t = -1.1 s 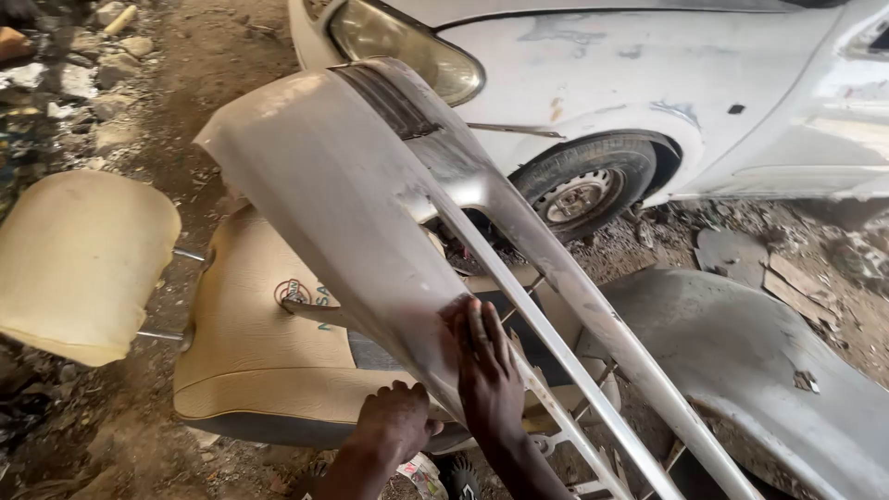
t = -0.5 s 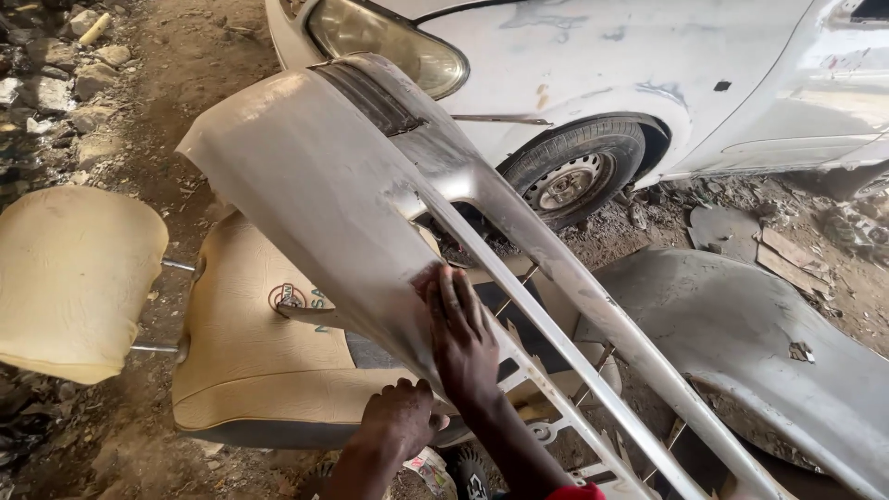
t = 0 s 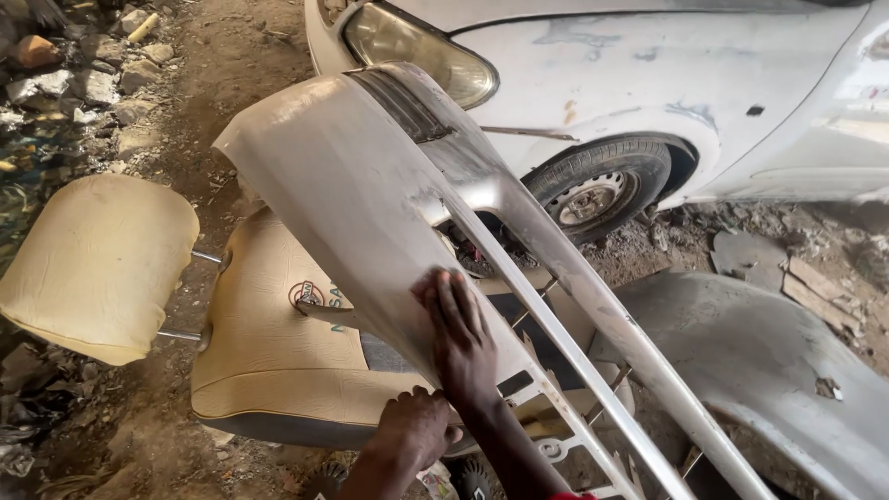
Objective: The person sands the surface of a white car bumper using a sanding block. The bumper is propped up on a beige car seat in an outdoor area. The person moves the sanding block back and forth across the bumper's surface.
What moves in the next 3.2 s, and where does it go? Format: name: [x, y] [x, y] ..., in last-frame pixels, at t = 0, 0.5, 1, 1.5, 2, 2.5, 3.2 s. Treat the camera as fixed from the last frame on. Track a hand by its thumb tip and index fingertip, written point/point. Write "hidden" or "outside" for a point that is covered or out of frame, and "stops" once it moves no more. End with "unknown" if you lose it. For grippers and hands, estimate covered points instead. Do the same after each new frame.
reddish-brown sanding pad: [429, 287] [458, 317] [451, 310] [417, 290] [459, 337] [428, 306] [419, 298]
left hand: [459, 432]/[438, 414] [466, 462]/[442, 438] [456, 458]/[432, 436] [448, 450]/[429, 426] [446, 438]/[416, 417] [422, 430]/[398, 414] [414, 427]/[394, 412]
right hand: [452, 324]/[428, 287] [480, 356]/[461, 319] [475, 356]/[450, 310] [451, 345]/[419, 286] [483, 382]/[461, 339] [452, 354]/[433, 308] [436, 337]/[420, 298]

